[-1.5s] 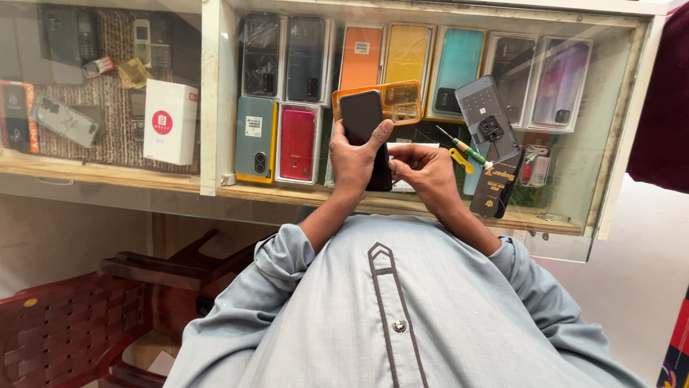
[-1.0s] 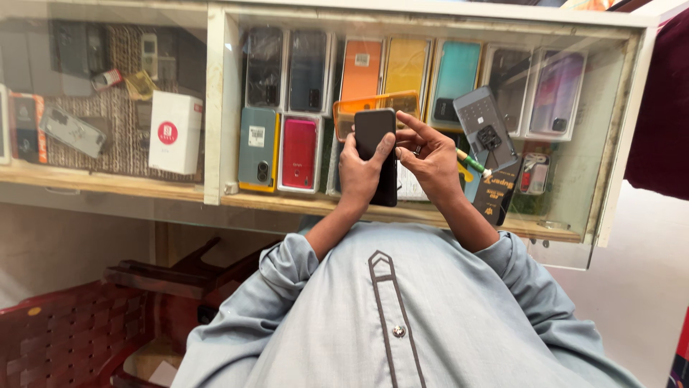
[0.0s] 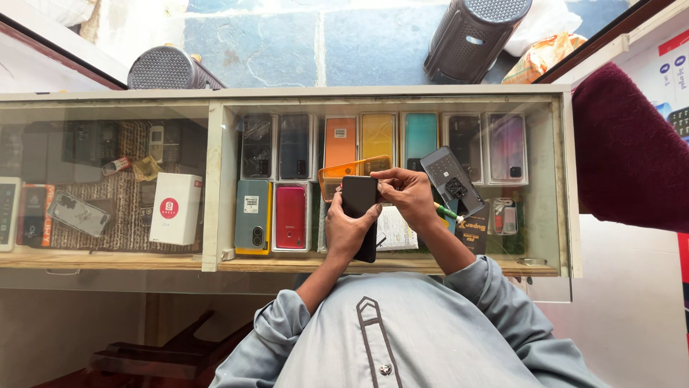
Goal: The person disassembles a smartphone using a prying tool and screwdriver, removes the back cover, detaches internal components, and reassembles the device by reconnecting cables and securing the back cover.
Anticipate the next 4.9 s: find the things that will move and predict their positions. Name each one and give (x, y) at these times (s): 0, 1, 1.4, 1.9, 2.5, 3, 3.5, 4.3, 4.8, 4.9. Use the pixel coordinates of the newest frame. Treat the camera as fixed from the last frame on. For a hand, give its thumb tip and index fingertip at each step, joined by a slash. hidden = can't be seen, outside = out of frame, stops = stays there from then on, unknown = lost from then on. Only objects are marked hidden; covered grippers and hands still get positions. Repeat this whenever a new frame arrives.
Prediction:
black smartphone: (360, 216) (365, 213) (370, 217) (372, 219) (372, 233) (374, 238) (372, 228) (365, 213) stops
small thin metal prying tool: hidden (396, 194) (396, 198) (396, 203) (395, 210) stops
left hand: (381, 206)/(358, 192) (382, 225)/(363, 198) (383, 234)/(371, 200) (381, 241)/(374, 205) (371, 255)/(376, 219) (366, 259)/(385, 221) (367, 249)/(395, 196) (354, 227)/(371, 189) (348, 223)/(354, 191) (348, 224)/(355, 192)
right hand: (381, 183)/(373, 174) (399, 191)/(401, 190) (397, 193)/(383, 180) (398, 186)/(394, 186) (404, 209)/(403, 208) (398, 220)/(392, 210) (396, 211)/(392, 213) (392, 213)/(383, 211) stops

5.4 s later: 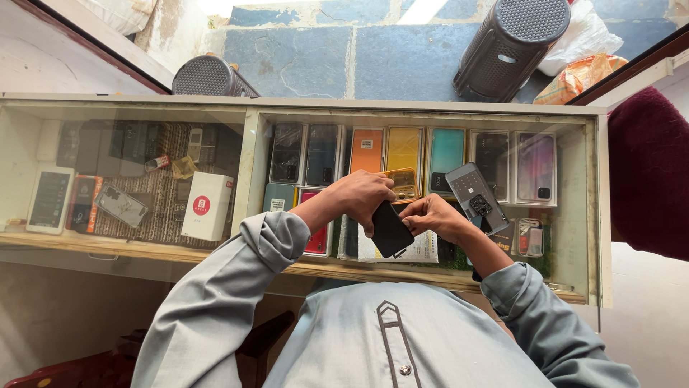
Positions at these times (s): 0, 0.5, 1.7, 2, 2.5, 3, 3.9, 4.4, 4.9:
black smartphone: (386, 223) (389, 229) (385, 204) (382, 203) (377, 206) (380, 211) (382, 215) stops
small thin metal prying tool: (405, 217) (399, 214) hidden hidden (395, 210) hidden hidden (400, 197) hidden
left hand: (365, 237)/(385, 206) (370, 241)/(388, 213) (382, 173)/(359, 141) (380, 189)/(357, 175) (386, 191)/(357, 174) (390, 200)/(363, 179) (401, 213)/(369, 181) (402, 215)/(368, 181) (402, 221)/(372, 183)
right hand: (404, 223)/(399, 220) (400, 212)/(397, 215) (401, 208)/(398, 202) (396, 210)/(393, 202) (396, 207)/(391, 206) (395, 204)/(393, 180) (399, 206)/(391, 171) (396, 195)/(393, 176) (401, 188)/(398, 180)

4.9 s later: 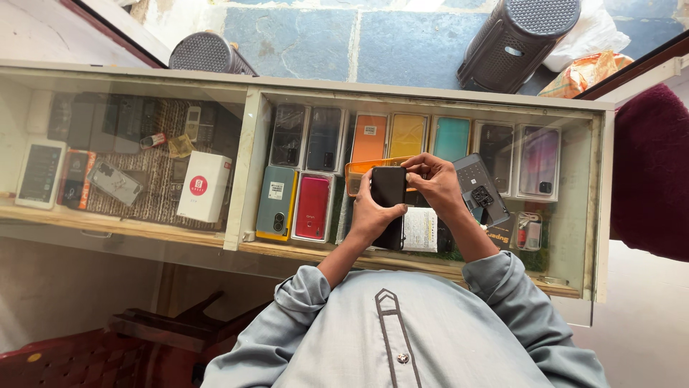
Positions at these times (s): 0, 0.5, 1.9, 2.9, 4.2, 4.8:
left hand: (406, 208)/(377, 169) (403, 210)/(377, 169) (394, 211)/(382, 157) (400, 213)/(380, 164) (397, 218)/(392, 162) (392, 221)/(391, 166)

